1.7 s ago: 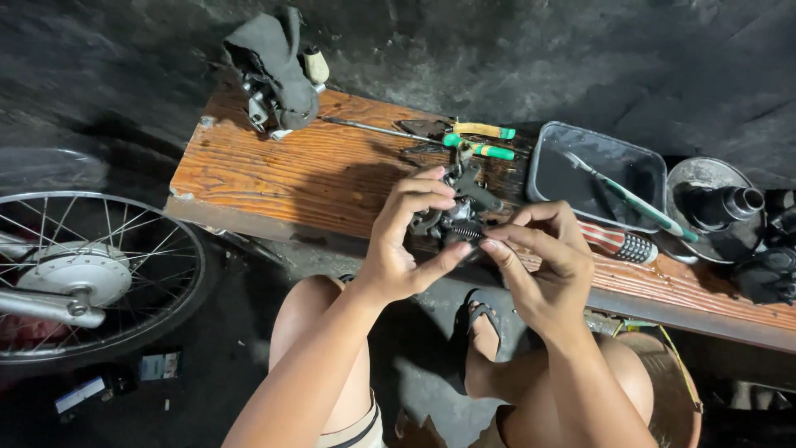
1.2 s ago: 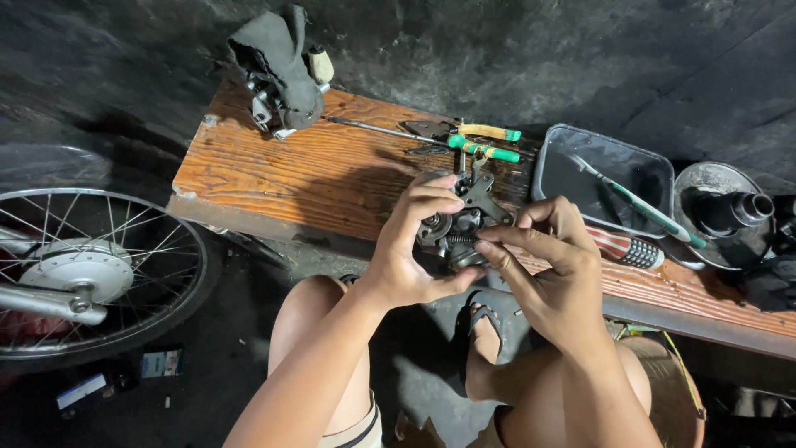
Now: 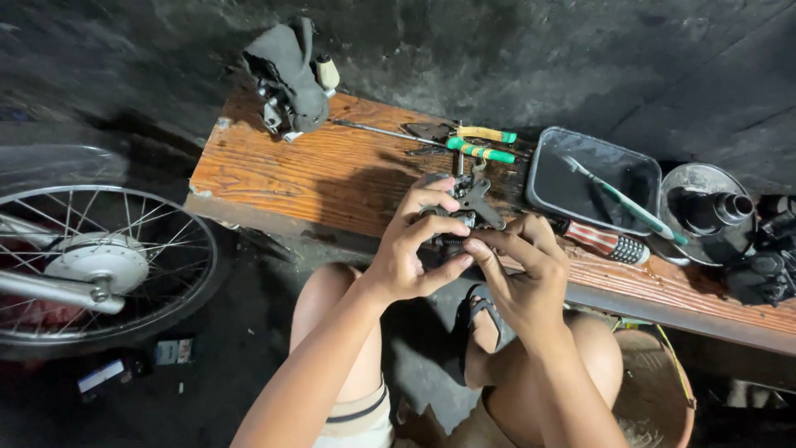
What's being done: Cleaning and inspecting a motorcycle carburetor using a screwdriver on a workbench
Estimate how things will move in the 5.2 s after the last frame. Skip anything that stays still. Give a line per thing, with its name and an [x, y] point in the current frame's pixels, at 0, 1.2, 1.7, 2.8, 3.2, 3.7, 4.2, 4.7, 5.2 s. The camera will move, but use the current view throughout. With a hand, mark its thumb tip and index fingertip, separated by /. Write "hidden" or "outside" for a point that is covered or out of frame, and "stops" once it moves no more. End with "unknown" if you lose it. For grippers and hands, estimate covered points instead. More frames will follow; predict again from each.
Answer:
carburetor with metal bracket: [456, 220] [456, 213] [457, 209] [470, 207] [467, 212] stops
American flag handle screwdriver: [591, 235] [591, 235] [591, 235] [599, 225] [601, 237] [573, 255] [573, 243] [569, 234] [570, 234]
left hand: [473, 257]/[467, 235] [465, 239]/[462, 227] [467, 238]/[466, 225] [470, 231]/[468, 224] [472, 233]/[467, 226] [470, 237]/[467, 229] stops
right hand: [468, 241]/[469, 238] [474, 236]/[475, 227] [478, 235]/[477, 229] [597, 239]/[602, 226] [588, 243]/[601, 221] [546, 262]/[551, 237] [549, 242]/[553, 223] [550, 266]/[563, 215] [554, 248]/[561, 224]

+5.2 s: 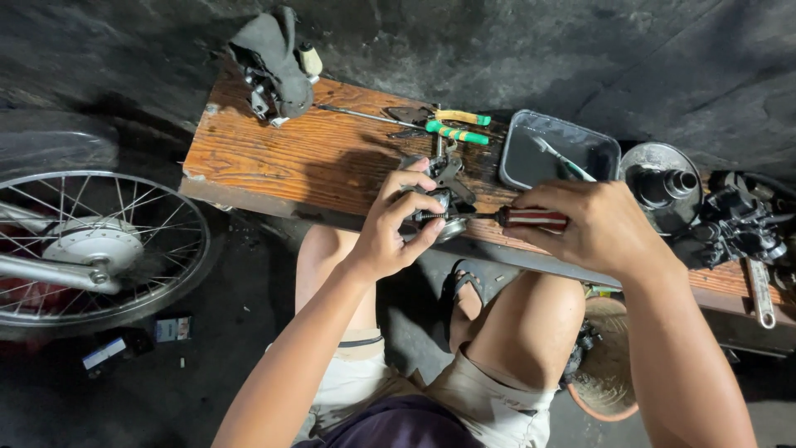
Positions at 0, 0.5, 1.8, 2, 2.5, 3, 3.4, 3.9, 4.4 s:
right hand: [515, 230]/[522, 209] [517, 234]/[519, 207] [557, 241]/[557, 197] [555, 223]/[564, 213] [567, 240]/[573, 213] [580, 214]/[570, 214] [582, 222]/[572, 215] [581, 225]/[570, 225] [579, 229]/[570, 221]

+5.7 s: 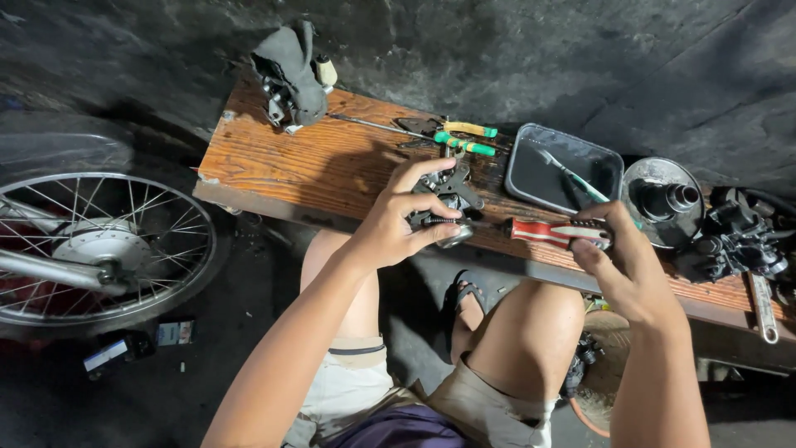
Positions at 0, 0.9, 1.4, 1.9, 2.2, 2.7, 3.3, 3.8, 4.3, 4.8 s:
right hand: [584, 249]/[580, 221] [590, 221]/[578, 229] [590, 253]/[591, 218] [555, 249]/[561, 220] [550, 244]/[550, 227] [544, 254]/[528, 241] [544, 246]/[530, 250] [541, 246]/[544, 221] [540, 248]/[527, 227] [543, 223]/[540, 197]

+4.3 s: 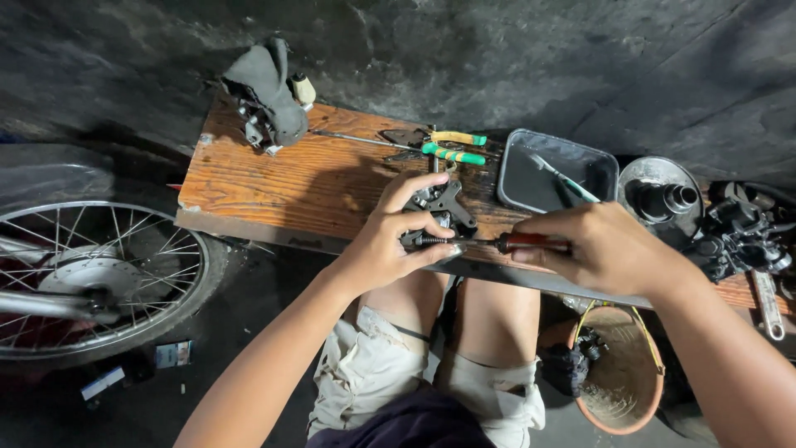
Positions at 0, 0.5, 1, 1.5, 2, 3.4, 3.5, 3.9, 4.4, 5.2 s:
right hand: [533, 259]/[518, 238] [534, 235]/[529, 209] [530, 242]/[517, 253] [573, 276]/[580, 239] [595, 243]/[585, 236] [588, 240]/[574, 257] [595, 275]/[572, 230] [590, 253]/[581, 231] [573, 252]/[565, 237] [558, 239]/[567, 270]

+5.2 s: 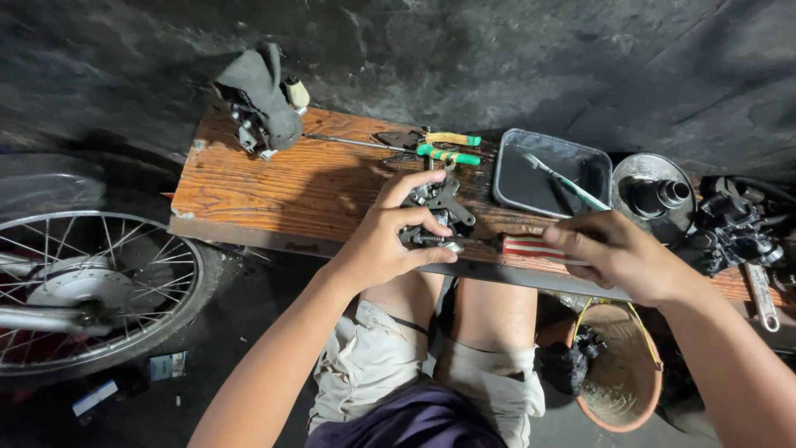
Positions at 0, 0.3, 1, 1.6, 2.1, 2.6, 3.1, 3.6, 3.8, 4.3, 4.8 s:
right hand: [553, 235]/[563, 265] [540, 248]/[535, 220] [546, 269]/[530, 241] [545, 258]/[535, 232] [545, 251]/[545, 229] [564, 270]/[567, 233] [594, 252]/[584, 210] [581, 247]/[585, 213] [587, 232]/[584, 237] [581, 266]/[586, 223] [583, 258]/[587, 216]

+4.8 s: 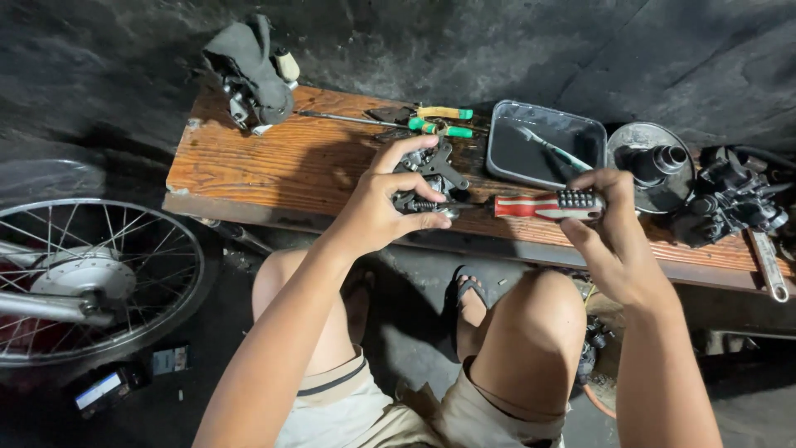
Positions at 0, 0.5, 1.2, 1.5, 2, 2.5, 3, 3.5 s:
American flag handle screwdriver: [522, 207] [521, 207] [522, 201] [520, 206] [524, 190] [521, 198] [519, 215] [519, 218]
left hand: [447, 228]/[434, 210] [448, 227]/[436, 209] [451, 224]/[442, 197] [454, 223]/[445, 194] [454, 218]/[444, 191] [448, 220]/[436, 203] stops
right hand: [574, 226]/[577, 183] [564, 225]/[568, 190] [578, 193]/[559, 182] [609, 188]/[584, 210] [624, 187]/[599, 153] [538, 214]/[542, 178] [528, 213]/[525, 197] [534, 212]/[521, 216]

